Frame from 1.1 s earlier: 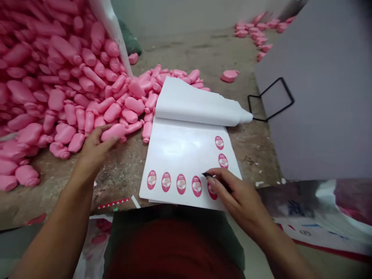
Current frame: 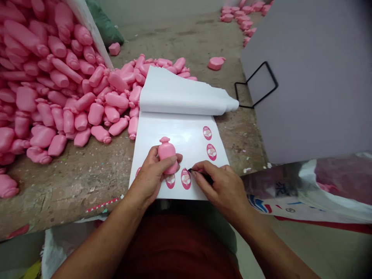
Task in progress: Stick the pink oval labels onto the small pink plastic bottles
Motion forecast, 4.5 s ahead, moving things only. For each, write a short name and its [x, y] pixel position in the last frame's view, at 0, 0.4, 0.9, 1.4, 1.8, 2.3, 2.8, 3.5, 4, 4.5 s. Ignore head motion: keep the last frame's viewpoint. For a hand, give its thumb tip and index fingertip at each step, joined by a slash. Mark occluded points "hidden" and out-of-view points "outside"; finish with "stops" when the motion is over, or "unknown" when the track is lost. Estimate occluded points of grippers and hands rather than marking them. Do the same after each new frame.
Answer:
black tweezers: [201, 175] [201, 177] hidden hidden hidden hidden hidden [200, 175] [197, 171] [192, 173]
small pink plastic bottle: [168, 156] [165, 157] [173, 168] [175, 177] [174, 177] [173, 178] [173, 178] [173, 178] [103, 219] hidden
pink oval label: [185, 178] [185, 178] [188, 184] [179, 182] [179, 182] [177, 181] [177, 181] [175, 179] [109, 219] hidden
left hand: [178, 155]/[169, 148] [174, 154]/[167, 147] [175, 153]/[178, 150] [158, 151]/[182, 155] [159, 151]/[181, 156] [159, 151]/[180, 156] [176, 163]/[181, 157] [189, 201]/[182, 162] [115, 216]/[127, 210] [97, 140]/[108, 133]
right hand: [195, 171]/[193, 173] [191, 171]/[197, 175] [194, 171]/[195, 171] [185, 170]/[187, 168] [184, 169]/[186, 168] [183, 169]/[185, 167] [182, 169]/[185, 168] [181, 178]/[185, 165] [177, 172]/[183, 169] unknown

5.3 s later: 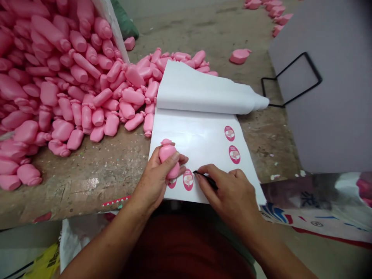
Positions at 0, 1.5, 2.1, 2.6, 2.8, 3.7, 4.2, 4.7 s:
black tweezers: [206, 178] [208, 179] hidden hidden hidden [222, 176] [230, 171] [237, 168]
small pink plastic bottle: [169, 159] [168, 161] [168, 161] [188, 181] [188, 181] [189, 179] [118, 221] hidden
pink oval label: [188, 180] [188, 180] [199, 187] [191, 188] [191, 188] [191, 183] [121, 224] hidden
left hand: [180, 151]/[174, 147] [174, 151]/[170, 149] [179, 152]/[174, 149] [172, 153]/[198, 159] [172, 154]/[199, 159] [203, 180]/[198, 162] [123, 244]/[132, 190] [118, 125]/[114, 118]
right hand: [200, 173]/[198, 177] [199, 174]/[201, 174] [201, 176]/[216, 187] [200, 177]/[211, 188] [198, 177]/[210, 189] [203, 168]/[211, 175] unknown

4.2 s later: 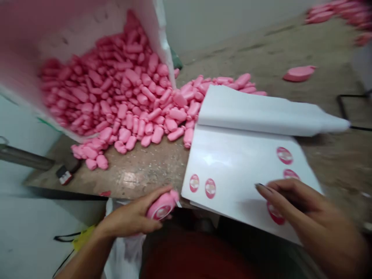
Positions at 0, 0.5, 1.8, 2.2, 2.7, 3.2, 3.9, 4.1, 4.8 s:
black tweezers: [281, 190] [291, 189] [233, 189] [234, 190] [233, 189] [231, 189] hidden hidden hidden
small pink plastic bottle: [157, 135] [157, 130] [203, 160] [202, 160] [201, 161] [200, 162] [221, 181] stops
pink oval label: [210, 188] [210, 188] [210, 188] [210, 188] [210, 188] [210, 188] [224, 188] stops
left hand: [166, 225]/[173, 186] [163, 134]/[159, 128] [213, 157]/[205, 151] [212, 156]/[204, 151] [211, 157]/[204, 151] [208, 157]/[203, 151] [211, 156]/[230, 165] [211, 157]/[231, 167] [223, 169]/[231, 168]

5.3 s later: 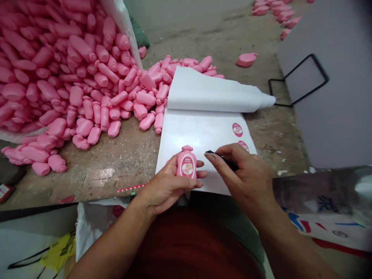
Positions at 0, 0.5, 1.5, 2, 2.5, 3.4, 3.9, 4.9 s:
black tweezers: [224, 160] [199, 159] [194, 166] [193, 166] [192, 165] hidden hidden hidden
small pink plastic bottle: [114, 128] [114, 128] [168, 144] [168, 145] [165, 144] [179, 159] [180, 161] [145, 172]
pink oval label: [170, 166] [170, 166] [170, 166] [170, 166] [170, 166] [183, 165] [183, 165] [146, 174]
left hand: [202, 182]/[195, 155] [107, 147]/[110, 141] [173, 140]/[170, 134] [174, 140]/[171, 134] [169, 139]/[169, 137] [170, 137]/[186, 144] [170, 140]/[190, 147] [147, 188]/[151, 161]
right hand: [207, 154]/[212, 159] [194, 162]/[199, 164] [188, 161]/[189, 166] [186, 162]/[188, 165] [184, 160]/[188, 164] [186, 155]/[198, 165] [188, 156]/[199, 166] [202, 151]/[211, 159]

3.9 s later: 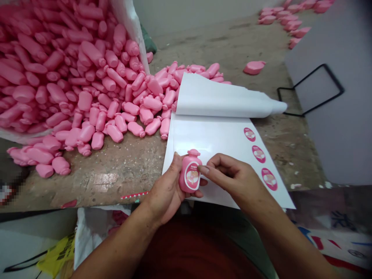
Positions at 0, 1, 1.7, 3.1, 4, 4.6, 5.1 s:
small pink plastic bottle: [189, 172] [152, 181] hidden hidden hidden hidden hidden
small pink plastic bottle: [114, 133] [114, 133] [108, 131] [231, 164] [224, 160] [233, 166] [245, 178]
pink oval label: [192, 176] [152, 183] hidden hidden hidden hidden hidden
pink oval label: [249, 181] [249, 181] [249, 181] [249, 181] [249, 181] [275, 185] [254, 185]
left hand: [179, 149]/[199, 157] [154, 199]/[157, 169] [121, 132]/[109, 122] [245, 161]/[238, 155] [232, 155]/[232, 151] [240, 154]/[239, 152] [226, 148]/[255, 158]
right hand: [197, 166]/[209, 177] [213, 162]/[221, 170] [284, 157]/[280, 169] [259, 178]/[257, 182] [254, 178]/[257, 183] [284, 178]/[296, 195] [263, 175]/[273, 190]

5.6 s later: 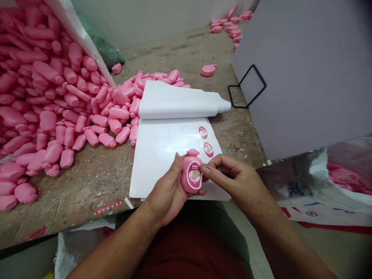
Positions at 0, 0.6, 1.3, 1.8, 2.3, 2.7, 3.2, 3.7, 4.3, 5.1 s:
black tweezers: hidden [225, 168] [232, 177] [236, 181] [230, 172] [228, 171] [230, 172] [232, 173] [235, 176] hidden
small pink plastic bottle: [191, 172] [185, 177] hidden hidden hidden hidden hidden hidden hidden hidden
small pink plastic bottle: [123, 135] [123, 135] hidden hidden [196, 164] [196, 163] [189, 159] [189, 159] [185, 166] [189, 174]
pink oval label: [195, 175] [185, 180] hidden hidden hidden hidden hidden hidden hidden hidden
pink oval label: [214, 169] [214, 169] [214, 169] [214, 169] [214, 169] [214, 169] [214, 169] [220, 171] [208, 181] [198, 180]
left hand: [182, 152]/[197, 154] [200, 201]/[192, 161] [126, 134]/[124, 136] unknown
right hand: [199, 166]/[210, 177] [210, 164]/[215, 171] unknown

